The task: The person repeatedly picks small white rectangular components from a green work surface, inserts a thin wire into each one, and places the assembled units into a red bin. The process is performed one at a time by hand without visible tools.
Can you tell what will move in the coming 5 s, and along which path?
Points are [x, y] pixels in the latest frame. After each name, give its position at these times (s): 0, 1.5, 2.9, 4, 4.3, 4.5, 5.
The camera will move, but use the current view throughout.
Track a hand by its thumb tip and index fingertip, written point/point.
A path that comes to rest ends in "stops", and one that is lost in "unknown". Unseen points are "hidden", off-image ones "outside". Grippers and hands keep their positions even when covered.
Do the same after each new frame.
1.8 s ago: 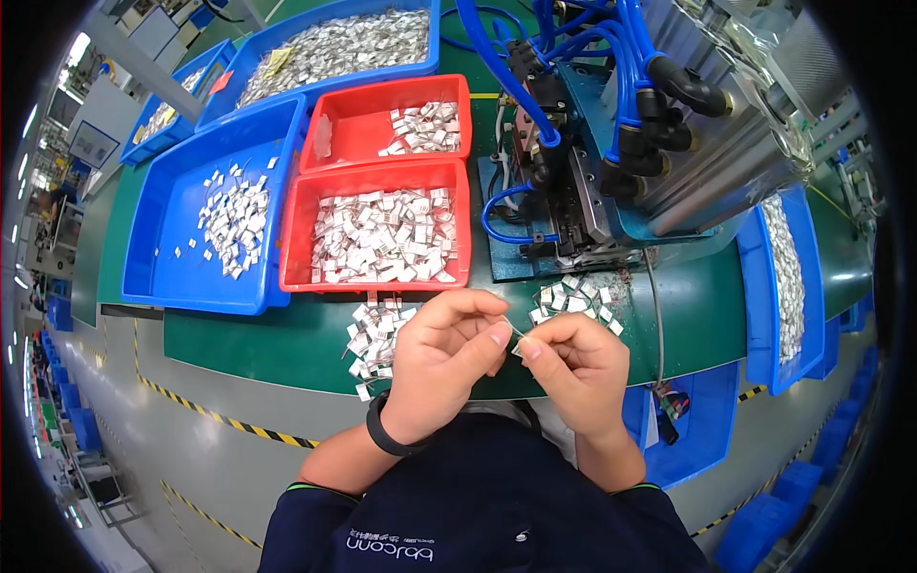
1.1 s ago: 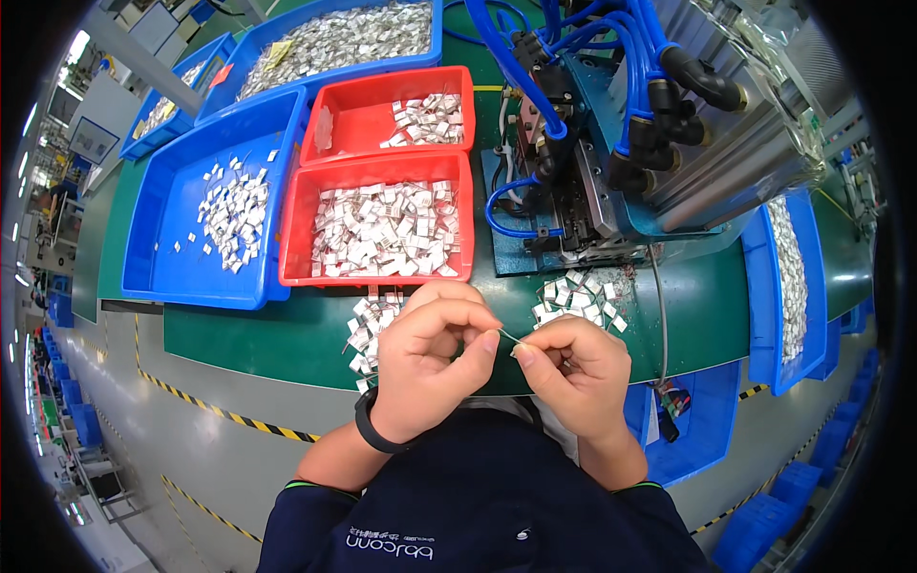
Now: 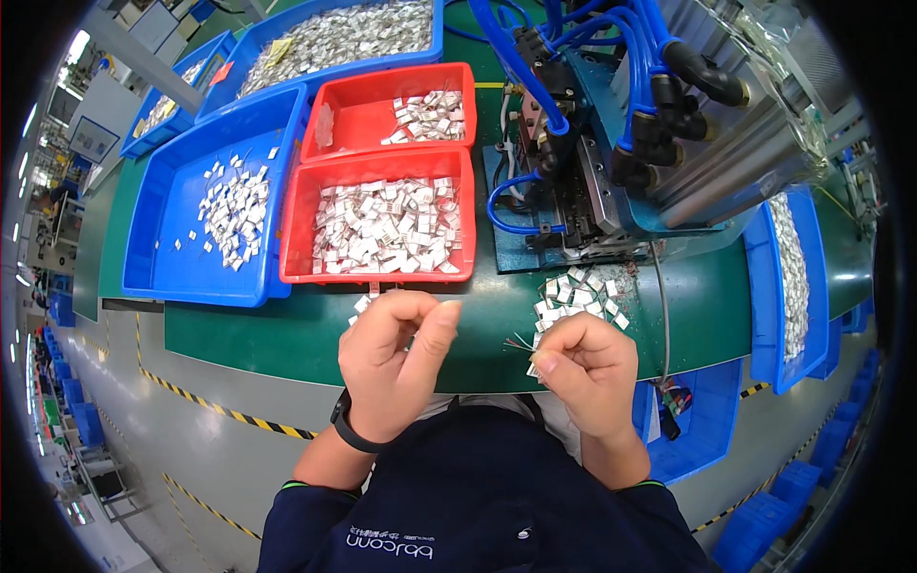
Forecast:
left hand: [447, 317]/[440, 312] [374, 346]/[361, 338] [423, 362]/[437, 345] [408, 354]/[409, 333] [431, 366]/[441, 347] [426, 363]/[435, 351] [415, 371]/[415, 361]
right hand: [540, 359]/[544, 360] [472, 351]/[467, 349] [447, 361]/[454, 358] [457, 357]/[454, 359] [454, 364]/[458, 356] [449, 366]/[453, 355] [429, 369]/[429, 355]

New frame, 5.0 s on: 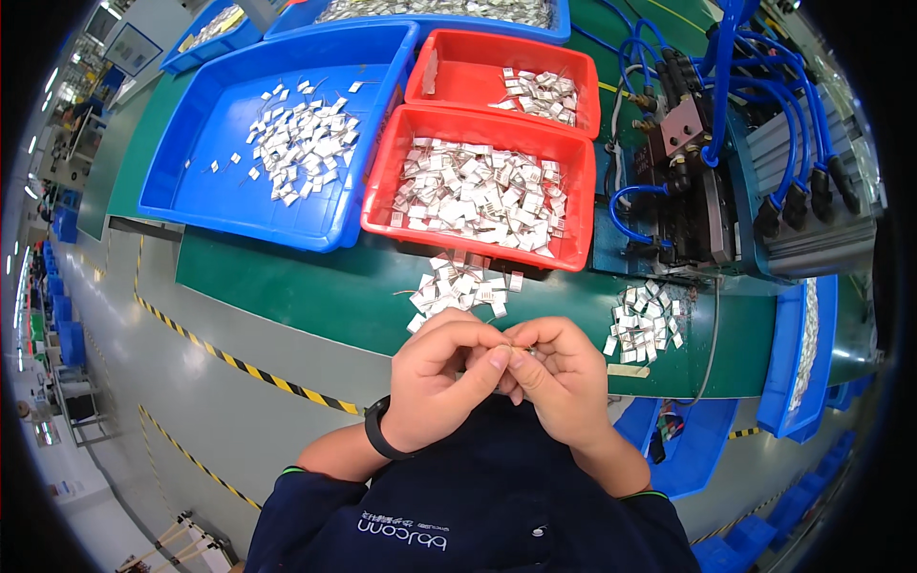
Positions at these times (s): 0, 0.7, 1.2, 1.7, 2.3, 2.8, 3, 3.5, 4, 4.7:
white rectangular component with wire leads: hidden hidden hidden [522, 317] [534, 331] [529, 329] [523, 327] [513, 328] [533, 362] [510, 337]
white rectangular component with wire leads: hidden hidden hidden hidden [467, 302] [500, 322] [505, 322] [503, 326] [524, 359] [505, 338]
left hand: [499, 356]/[501, 345] [275, 294]/[253, 260] [494, 321]/[492, 286] [466, 314]/[469, 302] [465, 318]/[475, 275] [489, 326]/[487, 318] [499, 326]/[496, 317] [503, 333]/[497, 318] [514, 362]/[511, 352] [493, 337]/[494, 328]
right hand: [512, 355]/[512, 340] [446, 247]/[452, 181] [526, 318]/[528, 282] [531, 322]/[538, 321] [551, 326]/[537, 328] [547, 327]/[534, 327] [543, 326]/[531, 328] [534, 328]/[531, 321] [575, 291]/[569, 290] [542, 343]/[532, 333]

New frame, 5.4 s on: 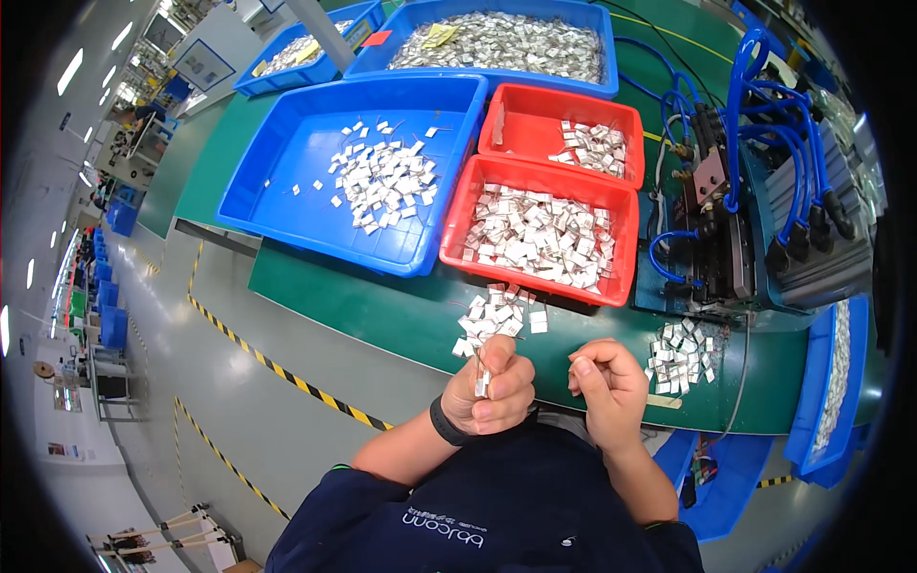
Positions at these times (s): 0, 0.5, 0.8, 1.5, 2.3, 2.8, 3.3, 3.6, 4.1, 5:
white rectangular component with wire leads: [484, 384] [518, 336] [517, 341] hidden hidden hidden hidden hidden hidden hidden
white rectangular component with wire leads: [480, 384] [514, 337] [514, 344] hidden hidden hidden hidden hidden hidden hidden
white rectangular component with wire leads: hidden hidden hidden [543, 330] [583, 336] [581, 343] [575, 357] [578, 364] stops
left hand: [478, 374]/[485, 364] [496, 368]/[510, 347] [497, 373]/[512, 355] [437, 313]/[441, 296] [538, 362]/[549, 335] [542, 362]/[550, 344] [550, 356]/[532, 345] [554, 362]/[545, 345] [558, 364]/[550, 349] [543, 361]/[545, 362]
right hand: [579, 364]/[577, 362] [577, 367]/[574, 362] [563, 361]/[566, 351] [541, 345]/[552, 324] [590, 335]/[583, 328] [585, 346]/[584, 333] [592, 353]/[578, 344] [595, 352]/[579, 351] [598, 354]/[581, 353] [594, 361]/[588, 355]

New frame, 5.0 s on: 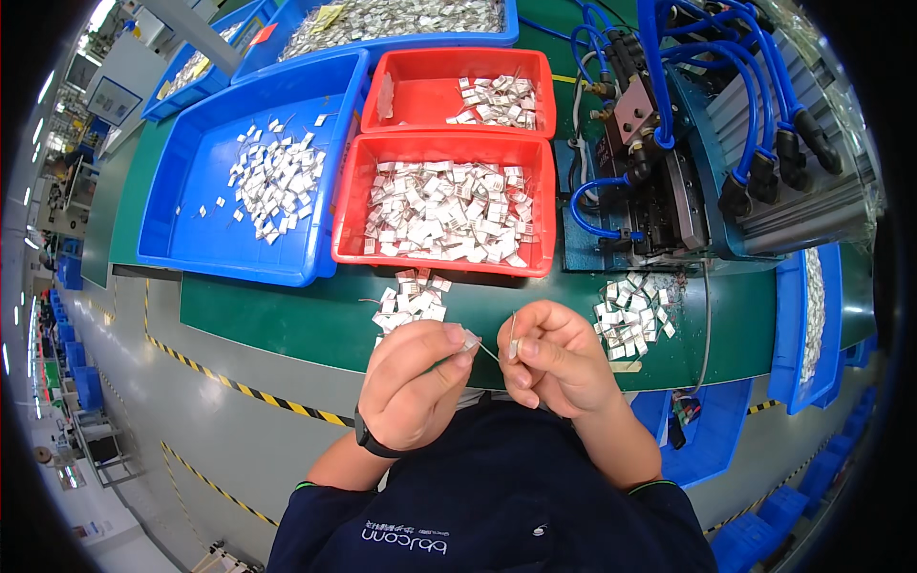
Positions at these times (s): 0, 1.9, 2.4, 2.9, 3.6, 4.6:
white rectangular component with wire leads: [513, 350] [481, 342] [372, 290] [413, 310] hidden hidden
white rectangular component with wire leads: [468, 341] [474, 344] [368, 291] [405, 310] hidden hidden
left hand: [467, 350]/[462, 356] [469, 347]/[473, 346] [362, 303]/[359, 304] [403, 319]/[402, 315] [277, 205]/[260, 205] [533, 343]/[536, 342]
right hand: [524, 342]/[517, 337] [575, 361]/[584, 354] unknown

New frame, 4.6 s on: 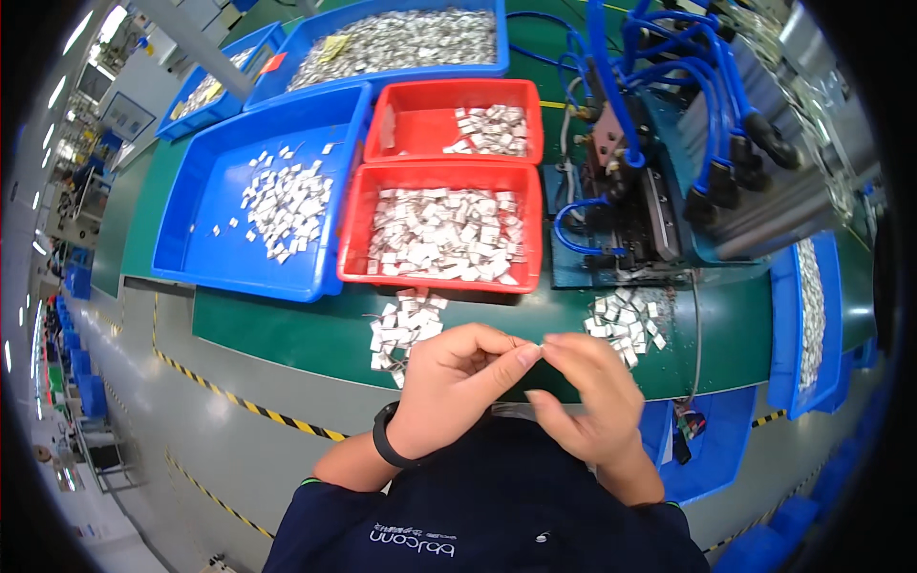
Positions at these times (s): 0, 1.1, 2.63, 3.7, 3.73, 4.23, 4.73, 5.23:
white rectangular component with wire leads: hidden [567, 374] hidden [599, 354] [598, 355] [585, 357] [574, 373] [571, 386]
left hand: [521, 354]/[524, 353] [574, 351]/[579, 343] [555, 392]/[557, 384] [587, 337]/[598, 323] [587, 335]/[599, 321] [579, 333]/[588, 324] [575, 337]/[583, 333] [524, 310]/[531, 329]
right hand: [539, 388]/[555, 353] [580, 366]/[573, 376] [660, 292]/[657, 309] [617, 350]/[602, 355] [615, 350]/[599, 356] [602, 356]/[587, 358] [587, 363]/[578, 367] [582, 374]/[571, 378]

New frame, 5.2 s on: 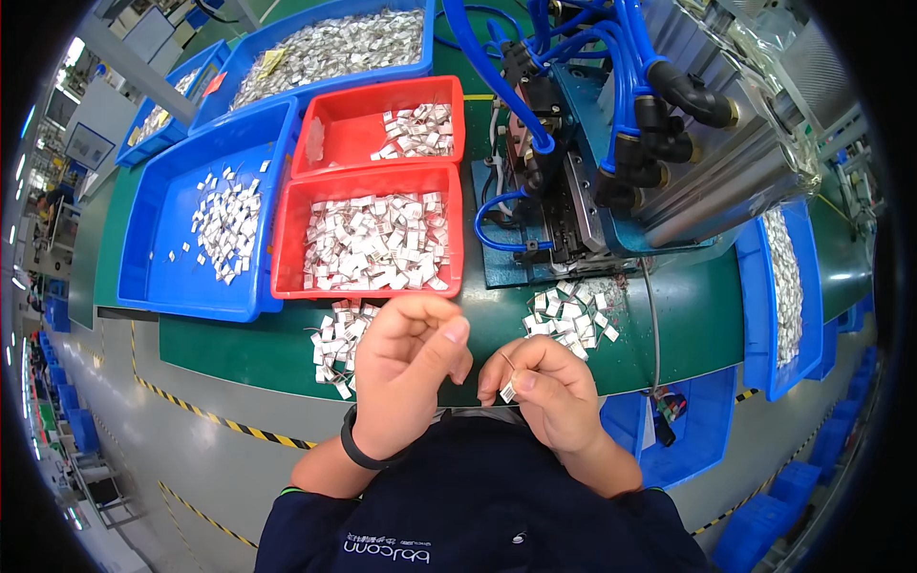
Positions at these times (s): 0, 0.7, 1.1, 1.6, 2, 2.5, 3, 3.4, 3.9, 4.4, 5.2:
white rectangular component with wire leads: [509, 391] [508, 383] [505, 384] [507, 397] [512, 403] [511, 391] [510, 393] [511, 400] [537, 384] [517, 377] hidden
left hand: [446, 316]/[457, 335] [487, 362]/[495, 354] [485, 360]/[491, 355] [483, 369]/[491, 361] [454, 331]/[469, 333] [468, 364]/[472, 352] [479, 376]/[479, 367] [479, 380]/[477, 371] [458, 355]/[451, 351] [470, 366]/[474, 339] [264, 332]/[251, 339]
right hand: [519, 378]/[508, 383] [523, 361]/[506, 383] [521, 365]/[504, 382] [522, 379]/[506, 387] [520, 387]/[503, 398] [518, 374]/[503, 385] [511, 374]/[508, 385] [510, 385]/[507, 397] [542, 362]/[525, 388] [520, 361]/[502, 376] [428, 362]/[419, 330]

